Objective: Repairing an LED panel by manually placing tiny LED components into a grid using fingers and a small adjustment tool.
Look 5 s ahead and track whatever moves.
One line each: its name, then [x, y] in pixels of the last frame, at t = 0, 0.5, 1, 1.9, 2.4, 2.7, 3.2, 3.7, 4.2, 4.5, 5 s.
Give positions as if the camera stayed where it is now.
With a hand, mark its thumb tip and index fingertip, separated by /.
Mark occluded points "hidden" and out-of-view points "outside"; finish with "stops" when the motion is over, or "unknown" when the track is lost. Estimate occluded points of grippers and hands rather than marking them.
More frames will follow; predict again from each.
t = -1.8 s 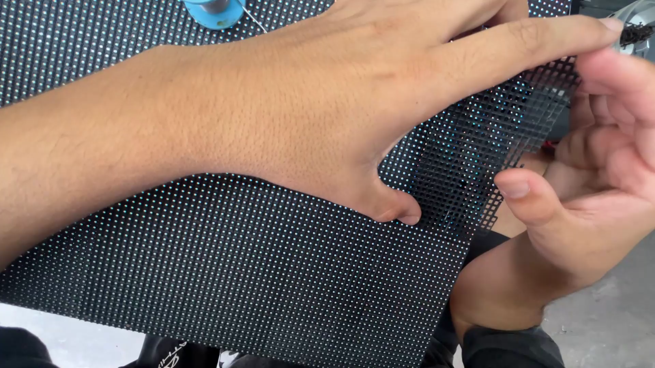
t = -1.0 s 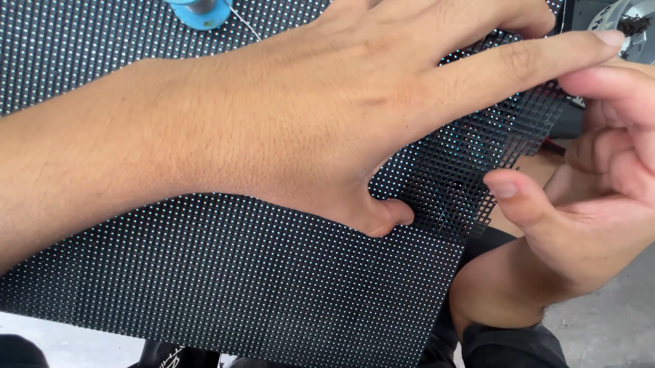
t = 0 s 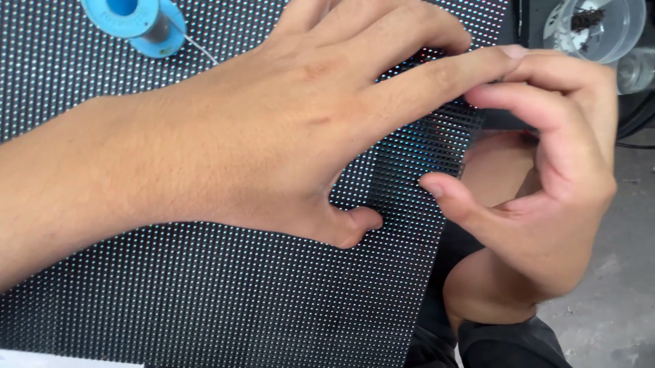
black plastic grid mask: [422, 155] [428, 145] [425, 147] [421, 150] [427, 145] [436, 143] [430, 143] stops
left hand: [376, 236]/[493, 52] [366, 238]/[492, 55] [373, 232]/[502, 55] [381, 214]/[488, 40] [389, 199]/[499, 33] [396, 193]/[497, 30] [399, 192]/[502, 22] [393, 206]/[495, 31] [394, 214]/[506, 48] [396, 219]/[511, 51] [398, 222]/[510, 48]
right hand: [423, 176]/[479, 90] [434, 171]/[480, 83] [447, 152]/[488, 74] [467, 139]/[500, 80] [484, 117]/[495, 98] [495, 117]/[507, 94] [485, 117]/[496, 102] [481, 114]/[494, 99] [480, 111]/[491, 100] [479, 113]/[492, 101] [477, 114]/[493, 105]

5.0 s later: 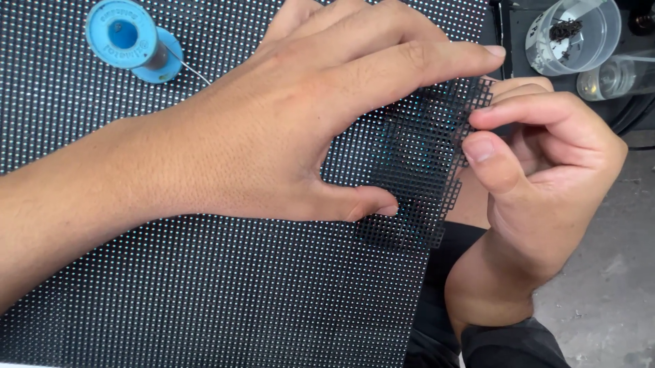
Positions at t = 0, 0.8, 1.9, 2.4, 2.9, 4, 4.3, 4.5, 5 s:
black plastic grid mask: [423, 160] [417, 164] [413, 163] [412, 164] [411, 165] [418, 158] [417, 155] [415, 156] [410, 164]
left hand: [396, 234]/[492, 71] [393, 225]/[485, 61] [392, 221]/[479, 68] [391, 222]/[475, 71] [389, 225]/[474, 74] [388, 218]/[481, 67] [392, 220]/[487, 70] [390, 221]/[485, 70] [388, 219]/[479, 65]
right hand: [469, 128]/[484, 118] [468, 131]/[480, 121] [455, 132]/[475, 125] [451, 134]/[471, 121] [447, 139]/[471, 123] [452, 130]/[471, 121] [452, 131]/[472, 121] [447, 130]/[465, 121] [423, 213]/[445, 182]

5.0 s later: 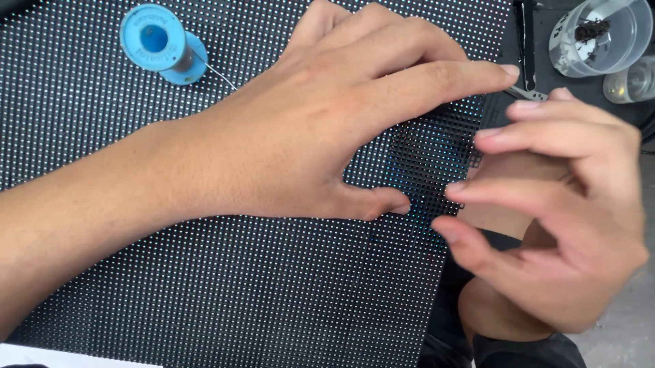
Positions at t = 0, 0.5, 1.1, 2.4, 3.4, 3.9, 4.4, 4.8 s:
black plastic grid mask: [428, 170] [415, 164] [430, 172] [426, 178] [437, 134] stops
left hand: [404, 223]/[501, 72] [424, 196]/[468, 129] [404, 243]/[395, 239] [382, 279]/[412, 241] [401, 343]/[440, 251] outside/[446, 219] [444, 173]/[451, 87] [446, 156]/[450, 77]
right hand: [440, 218]/[462, 188] [412, 221]/[423, 209] [426, 223]/[441, 214] [439, 227]/[448, 218] [489, 307]/[453, 241] [483, 312]/[442, 251] [490, 279]/[446, 237] [479, 265]/[444, 223]

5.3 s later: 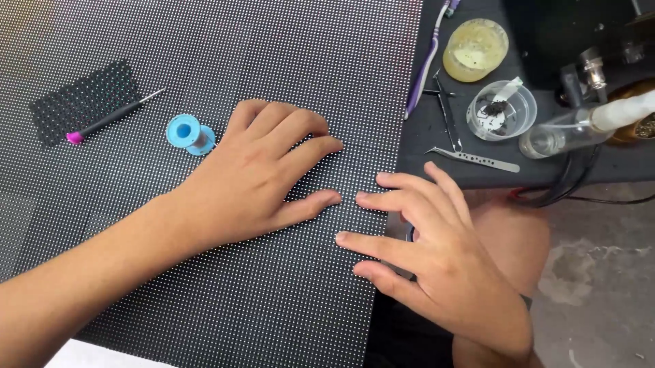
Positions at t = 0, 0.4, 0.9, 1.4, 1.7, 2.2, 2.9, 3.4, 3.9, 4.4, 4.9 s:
left hand: [341, 199]/[336, 146] [342, 200]/[341, 145] [341, 204]/[340, 150] [338, 206]/[337, 152] [338, 206]/[335, 151] [333, 210]/[331, 149] [336, 220]/[336, 137] [330, 215]/[336, 124] [324, 207]/[321, 131] [336, 220]/[328, 158] [341, 222]/[332, 149]
right hand: [359, 268]/[338, 244] [362, 271]/[340, 244] [365, 268]/[353, 233] [349, 277]/[348, 205] [366, 288]/[361, 184] [419, 284]/[380, 167] [407, 256]/[377, 179] [429, 267]/[417, 174] [407, 259]/[387, 174] [393, 254]/[376, 172] [398, 249]/[377, 172]

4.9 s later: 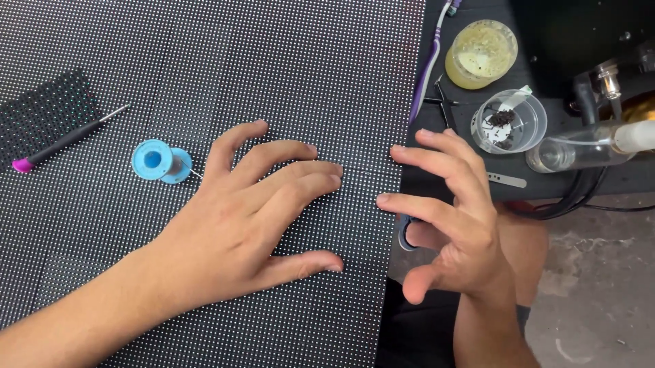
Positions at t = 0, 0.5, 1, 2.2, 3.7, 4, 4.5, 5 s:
clear plastic cup of tiny black parts: [509, 122] [509, 122] [509, 122] [509, 122] [512, 125] [504, 133] [390, 105] [378, 108]
left hand: [345, 270]/[332, 182] [350, 269]/[330, 193] [302, 198]/[284, 188] [300, 188]/[300, 179] [295, 192]/[290, 188] [312, 189]/[320, 188] [380, 125]/[397, 91] [374, 134]/[367, 133]
right hand: [413, 303]/[382, 202] [430, 323]/[374, 206] [428, 322]/[374, 204] [585, 172]/[559, 217] [521, 170]/[506, 157] [532, 203]/[509, 189] [422, 154]/[403, 149] [416, 132]/[386, 130]

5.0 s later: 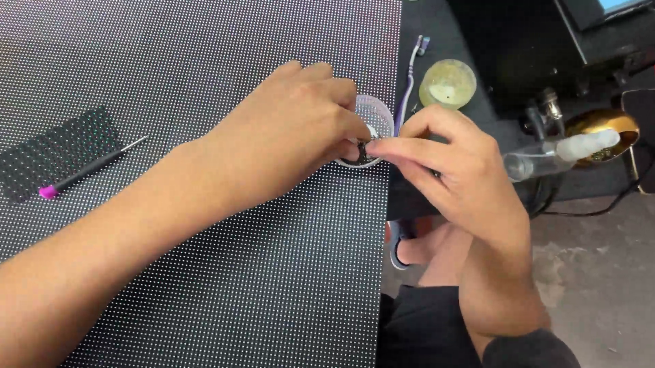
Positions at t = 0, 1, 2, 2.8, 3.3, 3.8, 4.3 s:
clear plastic cup of tiny black parts: [361, 131] [344, 142] [339, 142] [338, 123] stops
left hand: [360, 152]/[354, 152] [335, 131]/[341, 131] [318, 140]/[318, 139] [320, 173]/[313, 138] [319, 174]/[311, 133] [312, 202]/[338, 179] [306, 190]/[349, 179]
right hand: [393, 148]/[369, 147] [361, 162]/[363, 157] [346, 173]/[356, 160] [350, 149]/[357, 143] [351, 153]/[355, 140] [346, 162]/[352, 141] [341, 175]/[350, 142]

